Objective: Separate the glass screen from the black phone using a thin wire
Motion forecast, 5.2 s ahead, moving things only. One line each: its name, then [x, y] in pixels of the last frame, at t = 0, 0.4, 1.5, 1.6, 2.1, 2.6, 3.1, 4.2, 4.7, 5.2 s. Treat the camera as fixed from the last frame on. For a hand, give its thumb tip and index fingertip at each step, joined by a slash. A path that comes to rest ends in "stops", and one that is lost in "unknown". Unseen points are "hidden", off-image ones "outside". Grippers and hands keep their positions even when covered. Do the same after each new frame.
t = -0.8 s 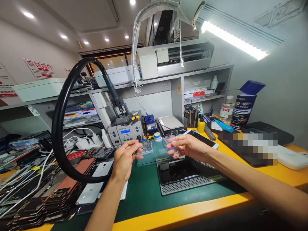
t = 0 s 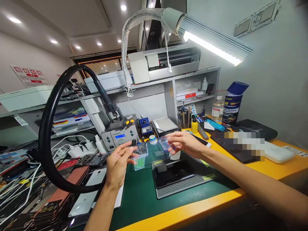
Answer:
clear glass screen sheet: [152, 155] [151, 155] [144, 158] [144, 158] [144, 156] [145, 157] [151, 156] [166, 151] [170, 153] [163, 150]
left hand: [135, 147]/[131, 143] [135, 148]/[132, 143] [127, 146]/[125, 143] [126, 146]/[125, 143] [126, 146]/[125, 143] [130, 145]/[131, 144] [144, 160]/[145, 152] [152, 159]/[155, 140] [160, 159]/[164, 140] [152, 154]/[148, 137]
right hand: [167, 140]/[165, 138] [166, 140]/[169, 142] [179, 114]/[180, 111] [177, 115]/[179, 112] unknown

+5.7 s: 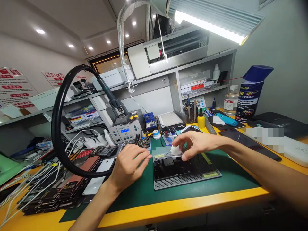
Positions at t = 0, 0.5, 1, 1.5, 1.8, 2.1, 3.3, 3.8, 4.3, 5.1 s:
clear glass screen sheet: [166, 155] [172, 159] [170, 160] [169, 161] [169, 160] [168, 161] [168, 162] [168, 161] [168, 161] [164, 151]
left hand: [148, 158]/[151, 156] [157, 169]/[159, 152] [155, 170]/[156, 151] [156, 170]/[156, 150] [154, 168]/[154, 149] [154, 167]/[154, 148] [155, 169]/[153, 148] [154, 168]/[153, 148] [154, 167]/[152, 148] [151, 154]/[154, 153]
right hand: [186, 159]/[172, 147] [187, 165]/[174, 142] [192, 165]/[176, 143] [189, 164]/[175, 143] [192, 162]/[176, 142] [191, 162]/[176, 143] [191, 163]/[176, 145] [192, 162]/[176, 144] [192, 163]/[176, 144] [181, 147]/[177, 149]

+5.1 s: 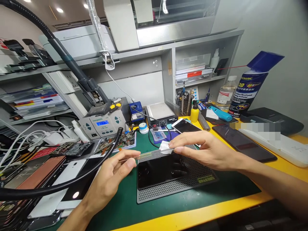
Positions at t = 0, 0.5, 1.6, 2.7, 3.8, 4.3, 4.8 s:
clear glass screen sheet: [152, 155] [154, 168] [149, 160] [152, 164] [152, 166] [151, 165] [149, 164]
left hand: [133, 159]/[139, 155] [135, 164]/[134, 174] [126, 165]/[131, 163] unknown
right hand: [176, 151]/[170, 151] [179, 152]/[180, 160] [178, 144]/[176, 149] [189, 152]/[180, 139] [189, 150]/[181, 144] stops

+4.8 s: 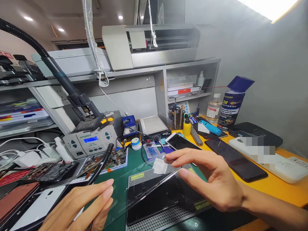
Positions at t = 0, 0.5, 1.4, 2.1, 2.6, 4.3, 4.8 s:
clear glass screen sheet: [139, 194] [137, 194] [146, 168] [139, 174] [135, 175] [131, 175] [135, 174]
right hand: [182, 171]/[173, 169] [180, 170]/[171, 169] [175, 182]/[168, 184] [179, 184]/[170, 189] [181, 190]/[169, 190] [182, 194]/[173, 193] [180, 196]/[171, 192]

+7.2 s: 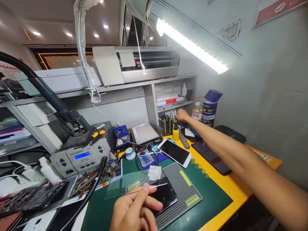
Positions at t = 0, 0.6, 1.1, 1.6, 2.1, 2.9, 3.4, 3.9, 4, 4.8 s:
clear glass screen sheet: [132, 184] [146, 195] [148, 197] [149, 189] stops
small bottle with green label: hidden [205, 133] [227, 186] outside outside outside outside outside outside outside
black bottle cap with applicator: hidden [212, 129] [237, 179] outside outside outside outside outside outside outside
left hand: [154, 182]/[157, 191] [163, 202]/[168, 201] [168, 218]/[176, 221] outside outside outside outside outside outside outside
right hand: [174, 117]/[176, 114] [207, 128]/[207, 132] [240, 183]/[222, 175] unknown

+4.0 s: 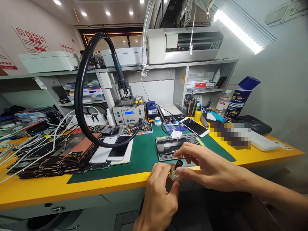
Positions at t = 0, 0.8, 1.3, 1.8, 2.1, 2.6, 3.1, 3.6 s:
small bottle with green label: [174, 173] [169, 168] [168, 169] [167, 169] [167, 169] [167, 169] [160, 165] [148, 152]
black bottle cap with applicator: [179, 164] [174, 157] [173, 155] [172, 155] [172, 155] [172, 157] [177, 144] [208, 136]
left hand: [179, 176]/[180, 171] [172, 171]/[173, 166] [171, 172]/[172, 167] [170, 172]/[171, 166] [170, 171]/[171, 166] [170, 171]/[171, 165] [162, 166]/[162, 159] [150, 154]/[145, 148]
right hand: [177, 169]/[179, 165] [174, 158]/[170, 157] [174, 156]/[168, 154] [173, 157]/[167, 155] [173, 157]/[167, 154] [173, 158]/[167, 155] [180, 144]/[174, 140] [211, 135]/[207, 133]

